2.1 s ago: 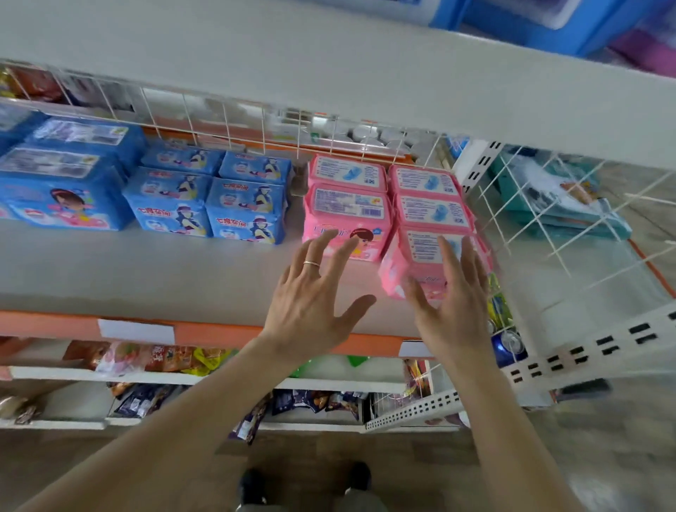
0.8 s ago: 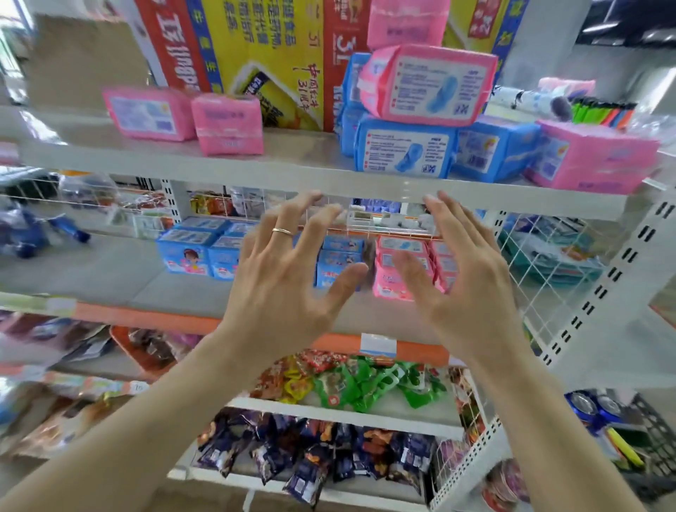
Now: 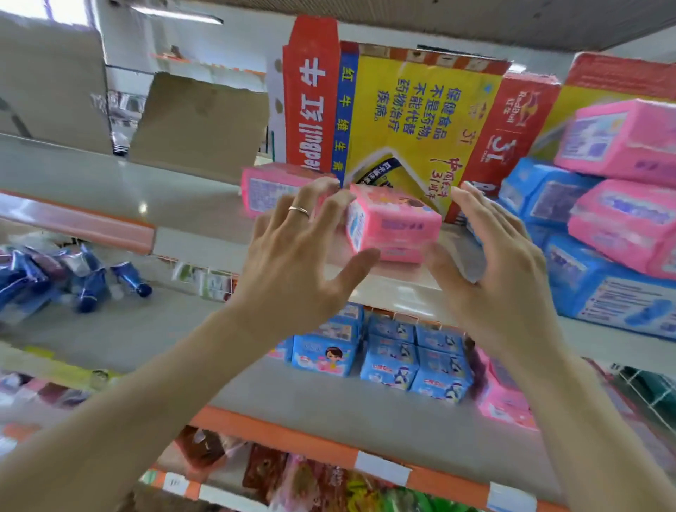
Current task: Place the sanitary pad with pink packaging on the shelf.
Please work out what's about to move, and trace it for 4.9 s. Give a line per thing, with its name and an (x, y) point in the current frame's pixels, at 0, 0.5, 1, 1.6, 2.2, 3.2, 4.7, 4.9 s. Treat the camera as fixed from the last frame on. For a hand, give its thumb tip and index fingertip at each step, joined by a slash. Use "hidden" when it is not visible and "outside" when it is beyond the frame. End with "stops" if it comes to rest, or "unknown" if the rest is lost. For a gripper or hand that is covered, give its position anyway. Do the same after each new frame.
pink sanitary pad pack: (277, 190) (277, 190) (289, 195) (272, 159) (318, 310) (452, 482) (579, 469) (556, 453)
left hand: (375, 248)/(349, 199) (306, 193)/(279, 159) (278, 163)/(275, 149) (237, 150)/(232, 151) (277, 339)/(263, 294) (444, 494)/(408, 447) (569, 487)/(547, 479) (537, 484)/(515, 434)
right hand: (430, 239)/(453, 191) (326, 186)/(347, 143) (286, 181)/(301, 162) (296, 161)/(297, 161) (351, 367)/(387, 302) outside/(513, 468) (616, 481)/(617, 479) (592, 483)/(596, 462)

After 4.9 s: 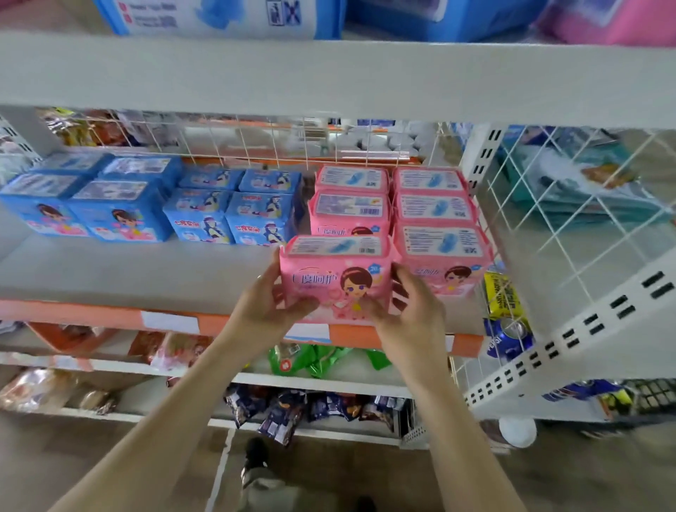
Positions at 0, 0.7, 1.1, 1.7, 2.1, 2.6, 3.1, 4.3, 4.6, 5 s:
pink sanitary pad pack: (336, 274) (341, 262) (342, 253) stops
left hand: (310, 308)/(300, 264) (324, 287)/(312, 252) (327, 277)/(308, 245) (339, 287)/(306, 230) (339, 275)/(344, 244) (345, 276)/(344, 241) (337, 282)/(352, 256) (315, 283)/(299, 232) (227, 284)/(213, 219) outside
right hand: (354, 297)/(381, 276) (365, 292)/(382, 264) (368, 280)/(380, 255) (389, 275)/(451, 252) (389, 276)/(427, 243) (391, 277)/(425, 242) (384, 279)/(422, 244) (366, 277)/(392, 213) (265, 260)/(291, 184) outside

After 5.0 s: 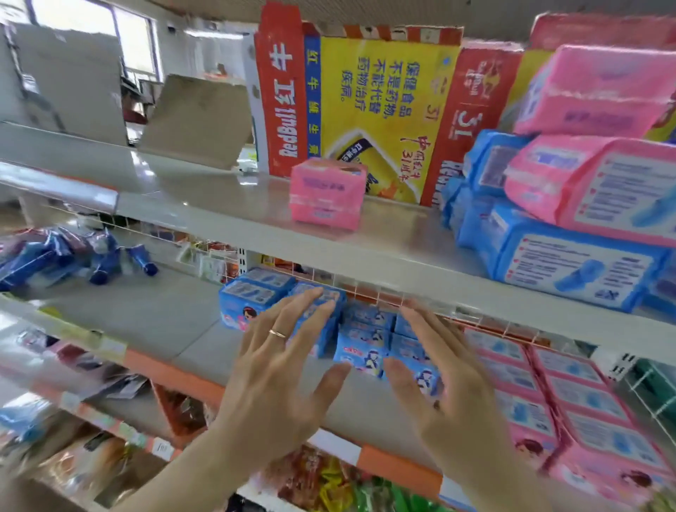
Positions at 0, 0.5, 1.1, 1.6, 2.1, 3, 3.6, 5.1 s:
pink sanitary pad pack: (327, 193) (327, 193) (314, 189) (270, 281) outside outside outside outside
left hand: (345, 358)/(329, 305) (200, 294)/(200, 242) (135, 302)/(136, 242) (140, 297)/(183, 295) outside outside outside outside
right hand: (389, 362)/(402, 302) (268, 196)/(311, 157) (291, 191)/(321, 154) (266, 298)/(281, 272) outside outside outside outside

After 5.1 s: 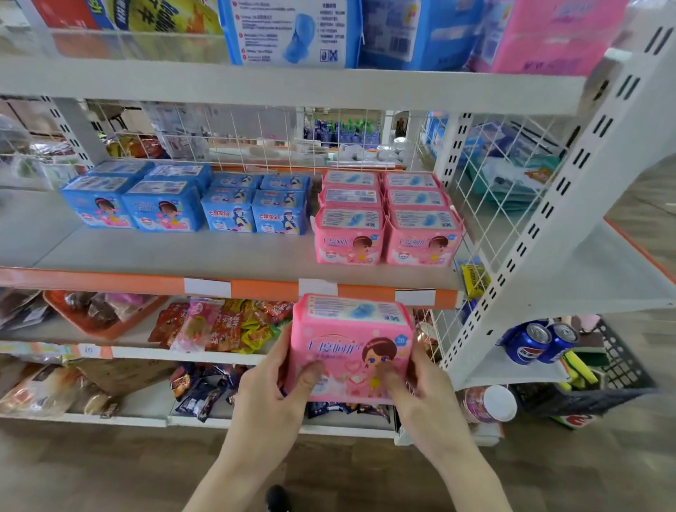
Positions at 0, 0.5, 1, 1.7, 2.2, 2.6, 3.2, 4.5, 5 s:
pink sanitary pad pack: (350, 349) (355, 291) (418, 269) (430, 255) stops
left hand: (323, 369)/(310, 325) (327, 305)/(326, 278) (393, 273)/(388, 250) (414, 266)/(399, 252) (411, 268)/(396, 238) (412, 276)/(396, 243) (405, 265)/(382, 239) (311, 240)/(306, 212) (380, 181)/(369, 130)
right hand: (379, 364)/(379, 337) (376, 303)/(381, 288) (431, 291)/(436, 269) (449, 273)/(453, 242) (442, 276)/(455, 245) (439, 283)/(455, 251) (417, 255)/(448, 226) (340, 228)/(358, 195) (425, 164)/(452, 104)

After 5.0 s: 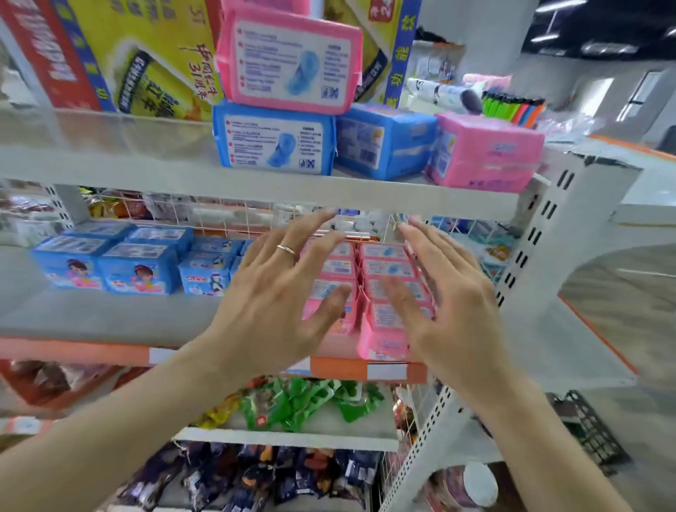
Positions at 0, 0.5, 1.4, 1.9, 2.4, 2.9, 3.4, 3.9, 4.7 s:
pink sanitary pad pack: (266, 6) (266, 6) outside (303, 88) (368, 229) (306, 454) (300, 414) (252, 342) (251, 348)
left hand: (345, 285)/(337, 237) (327, 180)/(315, 130) (250, 116)/(263, 76) (243, 115)/(250, 84) (276, 255)/(257, 169) (285, 450)/(257, 411) (244, 364)/(240, 385) (207, 388)/(201, 333) (219, 337)/(223, 334)
right hand: (383, 274)/(406, 222) (422, 170)/(442, 109) outside unknown

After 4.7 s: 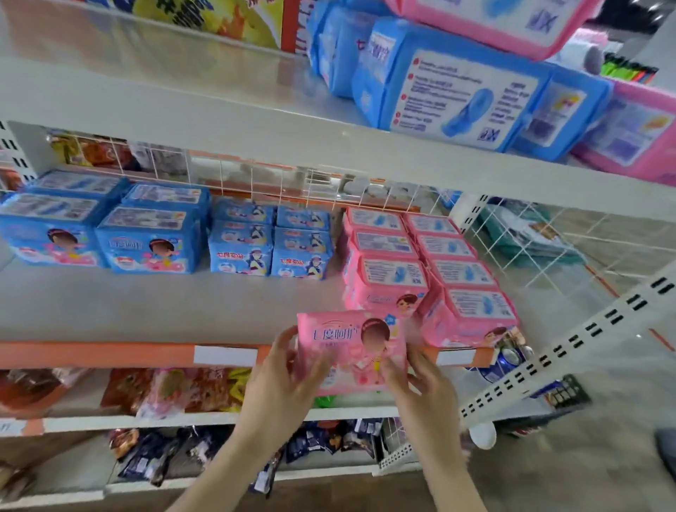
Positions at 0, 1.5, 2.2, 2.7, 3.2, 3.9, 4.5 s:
pink sanitary pad pack: (351, 352) (396, 306) (396, 309) stops
left hand: (333, 350)/(311, 334) (385, 331)/(368, 299) (390, 328)/(365, 302) (404, 336)/(350, 290) (430, 330)/(401, 276) (423, 327)/(403, 279) (411, 344)/(384, 301)
right hand: (384, 361)/(381, 361) (415, 331)/(416, 327) (416, 330)/(415, 321) (449, 342)/(451, 328) (454, 334)/(479, 276) (448, 332)/(466, 280) (438, 342)/(446, 294)

